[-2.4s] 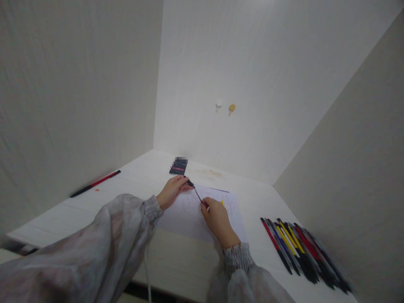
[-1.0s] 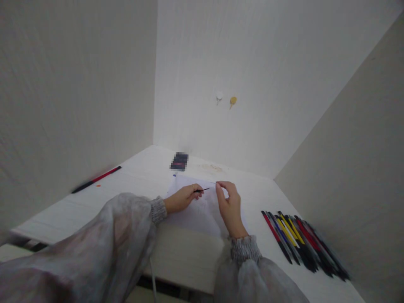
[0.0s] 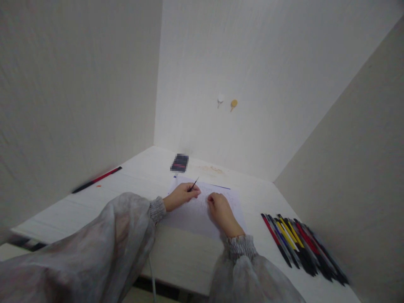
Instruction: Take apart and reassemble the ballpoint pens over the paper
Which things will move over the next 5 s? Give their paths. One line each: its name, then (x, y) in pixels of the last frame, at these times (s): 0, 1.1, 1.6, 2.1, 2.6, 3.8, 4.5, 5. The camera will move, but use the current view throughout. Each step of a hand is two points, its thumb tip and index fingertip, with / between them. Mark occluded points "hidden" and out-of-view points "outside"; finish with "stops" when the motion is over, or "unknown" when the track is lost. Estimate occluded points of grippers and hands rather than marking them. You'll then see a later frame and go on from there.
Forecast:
yellow ballpoint pen barrel: hidden (220, 201) (204, 196) (204, 196) (205, 195) (208, 194) (205, 198) (203, 197)
thin pen refill: (196, 182) (194, 181) (190, 177) (189, 177) (192, 180) (199, 191) hidden hidden
left hand: (201, 192)/(199, 194) (201, 192)/(199, 191) (199, 188)/(199, 187) (199, 188)/(199, 187) (199, 191)/(202, 183) (196, 192)/(201, 187) (194, 196)/(202, 186) (195, 197)/(202, 188)
right hand: (210, 202)/(208, 202) (223, 204)/(223, 205) (208, 201)/(206, 201) (208, 200)/(206, 201) (208, 200)/(206, 200) (213, 195)/(210, 194) (208, 201)/(205, 197) (209, 199)/(205, 198)

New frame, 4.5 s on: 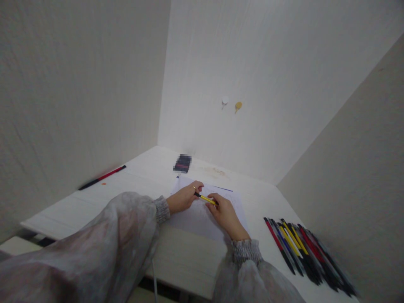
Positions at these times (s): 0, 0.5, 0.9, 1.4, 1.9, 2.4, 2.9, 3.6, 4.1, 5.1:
yellow ballpoint pen barrel: (208, 200) (206, 199) (208, 199) (204, 199) (206, 199) (204, 199) (207, 200) (204, 201) (205, 200) (219, 193)
left hand: (197, 197)/(204, 188) (197, 198)/(205, 190) (196, 197)/(203, 187) (196, 198)/(204, 188) (197, 198)/(205, 190) (195, 198)/(204, 189) (195, 197)/(204, 188) (196, 198)/(204, 189) (197, 199)/(204, 189) (198, 196)/(200, 181)
right hand: (210, 204)/(208, 199) (212, 201)/(207, 200) (215, 202)/(212, 201) (211, 201)/(210, 199) (212, 200)/(209, 205) (208, 203)/(209, 204) (207, 204)/(209, 200) (210, 200)/(208, 208) (211, 199)/(209, 208) (224, 192)/(224, 191)

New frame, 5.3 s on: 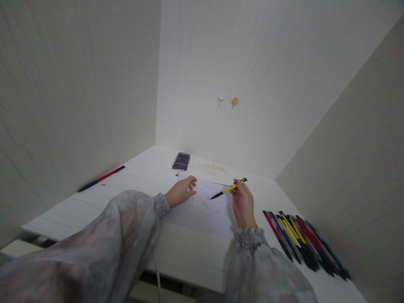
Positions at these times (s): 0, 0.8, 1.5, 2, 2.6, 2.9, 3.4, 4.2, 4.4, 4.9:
yellow ballpoint pen barrel: (230, 189) (243, 197) (241, 198) (241, 198) (243, 198) (244, 197) (238, 193) (234, 190) (234, 192) (229, 197)
black grip section of the yellow pen: (217, 195) (228, 206) (227, 205) (228, 205) (230, 206) (231, 203) (225, 195) (218, 185) (220, 200) (217, 202)
left hand: (195, 192)/(197, 182) (194, 195)/(196, 193) (195, 195)/(196, 194) (195, 195)/(195, 194) (195, 195)/(196, 194) (196, 195)/(195, 194) (198, 201)/(197, 193) (197, 196)/(195, 191) (198, 199)/(198, 191) (199, 202)/(199, 191)
right hand: (238, 182)/(235, 181) (257, 187)/(249, 189) (257, 187)/(249, 189) (257, 187)/(249, 189) (258, 186)/(251, 189) (258, 184)/(251, 189) (246, 183)/(240, 186) (234, 183)/(227, 188) (225, 187)/(226, 194) (215, 195)/(215, 202)

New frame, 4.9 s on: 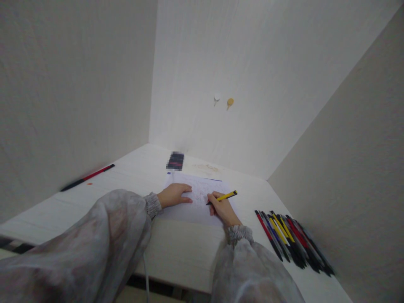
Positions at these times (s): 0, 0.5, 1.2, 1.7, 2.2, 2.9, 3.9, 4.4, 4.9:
yellow ballpoint pen barrel: (223, 197) (220, 196) (221, 193) (236, 194) (244, 189) (249, 190) (241, 192) (274, 209) hidden
black grip section of the yellow pen: (211, 202) (210, 204) (212, 207) (221, 190) (229, 192) (231, 192) (238, 202) hidden hidden
right hand: (209, 194)/(209, 202) (208, 197)/(207, 205) (211, 198)/(211, 205) (231, 182)/(221, 186) (259, 186)/(239, 183) (268, 189)/(248, 188) (238, 189)/(241, 191) (280, 218)/(276, 215) unknown

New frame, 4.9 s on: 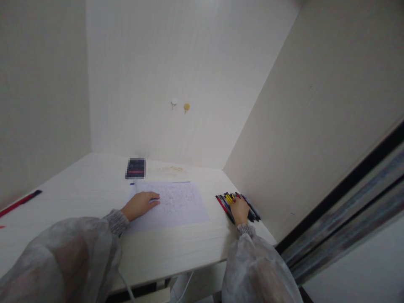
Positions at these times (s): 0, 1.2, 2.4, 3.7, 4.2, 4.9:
red ballpoint pen barrel: (15, 206) (15, 206) hidden (165, 191) (167, 192) (170, 193)
black grip section of the red pen: outside outside (150, 191) (154, 184) (154, 186) (157, 187)
left hand: (159, 201)/(161, 198) (152, 201)/(151, 193) (176, 201)/(177, 196) (152, 181)/(154, 182) (153, 182)/(151, 185) (155, 184)/(152, 187)

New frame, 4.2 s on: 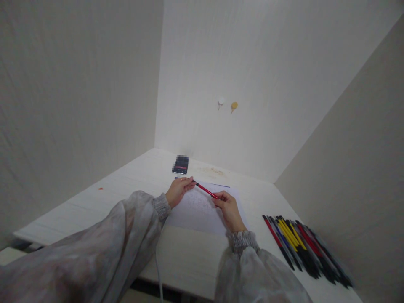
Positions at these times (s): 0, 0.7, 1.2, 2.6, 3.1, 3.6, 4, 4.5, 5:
red ballpoint pen barrel: (207, 191) (210, 193) (211, 194) (214, 197) (223, 198) (230, 201) (232, 198) (233, 196) (229, 195)
black grip section of the red pen: (194, 183) (197, 184) (198, 185) (197, 184) (196, 187) (197, 192) (195, 186) (187, 195) (187, 197)
thin pen refill: hidden hidden hidden (204, 189) (207, 192) (207, 197) (207, 195) (205, 200) (205, 200)
left hand: (194, 178)/(192, 181) (195, 180)/(193, 183) (196, 181)/(193, 184) (195, 180)/(192, 183) (194, 182)/(192, 185) (197, 188)/(195, 187) (195, 181)/(190, 178) (189, 188)/(187, 180) (192, 193)/(189, 189)
right hand: (212, 197)/(214, 196) (220, 190)/(216, 193) (218, 192)/(216, 197) (218, 197)/(220, 196) (231, 196)/(232, 194) (238, 195)/(237, 193) (239, 194)/(239, 190) (240, 193)/(241, 189) (234, 199)/(232, 199)

